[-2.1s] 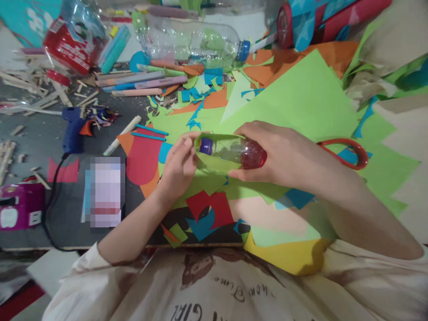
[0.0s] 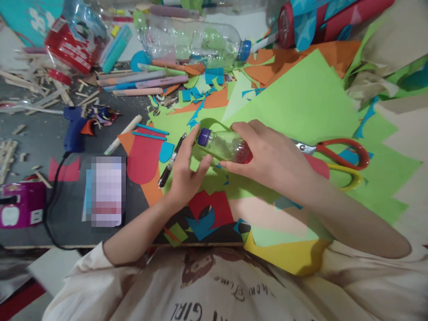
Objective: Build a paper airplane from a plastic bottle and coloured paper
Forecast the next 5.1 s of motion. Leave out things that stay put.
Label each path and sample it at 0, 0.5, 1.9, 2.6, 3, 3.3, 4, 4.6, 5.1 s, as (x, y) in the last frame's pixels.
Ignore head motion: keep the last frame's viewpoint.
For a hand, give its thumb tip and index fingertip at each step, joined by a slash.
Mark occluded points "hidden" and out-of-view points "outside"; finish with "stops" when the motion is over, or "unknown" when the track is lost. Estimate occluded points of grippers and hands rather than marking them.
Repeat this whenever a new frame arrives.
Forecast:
plastic bottle with purple cap and red paper wrap: (245, 151) (245, 150) (243, 152) (259, 166) (267, 167) (265, 168) (264, 168) (255, 173) (251, 174)
light green paper strip: (209, 155) (208, 156) (206, 159) (218, 166) (221, 171) (222, 172) (221, 172) (215, 173) (212, 175)
left hand: (208, 161)/(198, 126) (215, 166)/(197, 129) (185, 139)/(194, 140) (217, 149)/(204, 156) (217, 158)/(205, 157) (218, 160)/(199, 156) (219, 159)/(200, 162) (207, 163)/(197, 159) (203, 161)/(210, 150)
right hand: (222, 161)/(229, 135) (222, 161)/(228, 134) (221, 164)/(230, 142) (234, 170)/(241, 158) (241, 170)/(247, 161) (241, 167)/(243, 158) (242, 169)/(242, 159) (233, 178)/(235, 158) (227, 181)/(235, 163)

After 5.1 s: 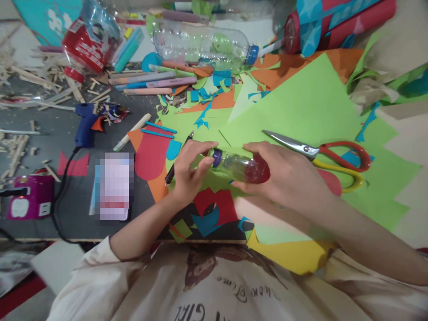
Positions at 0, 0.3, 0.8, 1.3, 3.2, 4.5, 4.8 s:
plastic bottle with purple cap and red paper wrap: (261, 169) (251, 177) (244, 180) (243, 181) (287, 117) stops
light green paper strip: (219, 171) (212, 181) (212, 177) (214, 175) (215, 145) (231, 165) (231, 166)
black ballpoint pen: (179, 159) (179, 159) (179, 159) (179, 159) (179, 159) (293, 135) (301, 139)
left hand: (212, 158)/(219, 147) (191, 141)/(213, 153) (213, 149)/(218, 138) (211, 162)/(212, 145) (215, 160)/(208, 131) (231, 178)/(234, 148) (231, 182)/(232, 147)
right hand: (234, 178)/(242, 161) (230, 186)/(231, 170) (227, 186)/(225, 172) (225, 187)/(223, 171) unknown

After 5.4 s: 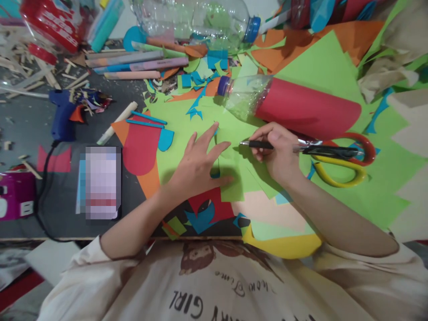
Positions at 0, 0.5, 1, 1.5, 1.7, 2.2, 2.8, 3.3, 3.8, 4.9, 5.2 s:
black ballpoint pen: (298, 148) (277, 165) (272, 169) (270, 168) (274, 163) (273, 164) (276, 161) (274, 163) (282, 155) (282, 155) (275, 159)
right hand: (262, 129)/(254, 143) (238, 159)/(241, 168) (233, 159)/(241, 170) (232, 163)/(238, 171) (234, 161)/(238, 169) (234, 163)/(238, 170) (239, 158)/(241, 165) (237, 158)/(242, 166) (242, 149)/(245, 158) (244, 149)/(245, 157) (239, 152)/(242, 160)

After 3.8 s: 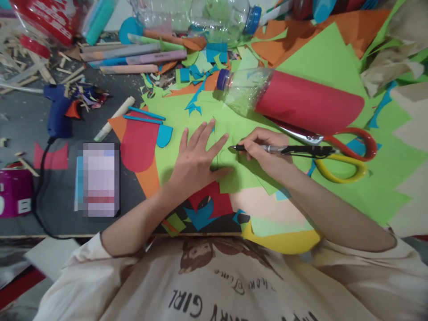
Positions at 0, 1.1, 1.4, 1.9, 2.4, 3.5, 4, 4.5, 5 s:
right hand: (242, 144)/(245, 154) (244, 145)/(245, 153) (239, 148)/(242, 156) (245, 145)/(247, 154) (246, 148)/(250, 156) (241, 154)/(246, 163) (245, 151)/(248, 160) (247, 149)/(250, 159) (242, 144)/(248, 155)

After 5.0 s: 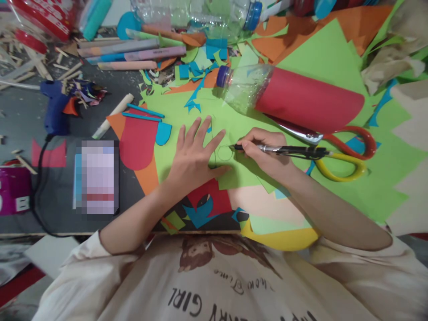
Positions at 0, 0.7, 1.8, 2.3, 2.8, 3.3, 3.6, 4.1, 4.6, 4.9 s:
light green paper strip: (225, 152) (204, 140) (210, 146) (225, 157) (222, 153) stops
black ballpoint pen: (280, 150) (264, 165) (279, 149) (285, 147) (273, 149) (281, 145) (284, 147) (272, 159) (270, 161) (270, 163)
left hand: (227, 167)/(224, 132) (209, 154)/(208, 121) (210, 149)/(213, 141) (221, 173)/(229, 159) (222, 171)/(229, 158) (222, 176)/(232, 163) (220, 173)/(231, 158) (220, 178)/(232, 166) (216, 172)/(220, 143) (216, 172)/(220, 139)
right hand: (241, 142)/(248, 154) (230, 151)/(220, 149) (249, 129)/(243, 121) (240, 139)/(242, 145) (231, 145)/(241, 156) (238, 141)/(250, 155) (237, 140)/(245, 151) (227, 153)/(238, 164) (225, 155)/(239, 165) (225, 156)/(239, 166)

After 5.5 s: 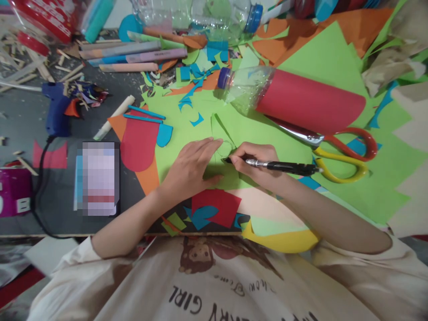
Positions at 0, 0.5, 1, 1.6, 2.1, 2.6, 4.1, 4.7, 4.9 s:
black ballpoint pen: (272, 165) (268, 168) (269, 166) (269, 166) (269, 164) (267, 165) (281, 153) (282, 154) (287, 151)
left hand: (218, 174)/(222, 143) (219, 175)/(221, 143) (220, 178)/(223, 143) (220, 180)/(224, 144) (220, 178)/(225, 144) (217, 177)/(225, 145) (217, 175)/(227, 166) stops
right hand: (227, 159)/(239, 170) (228, 162)/(236, 171) (227, 167)/(236, 174) (228, 170)/(238, 176) (228, 172)/(237, 177) (228, 175)/(239, 179) (239, 149)/(236, 159) (240, 151)/(237, 161) (242, 150)/(239, 160)

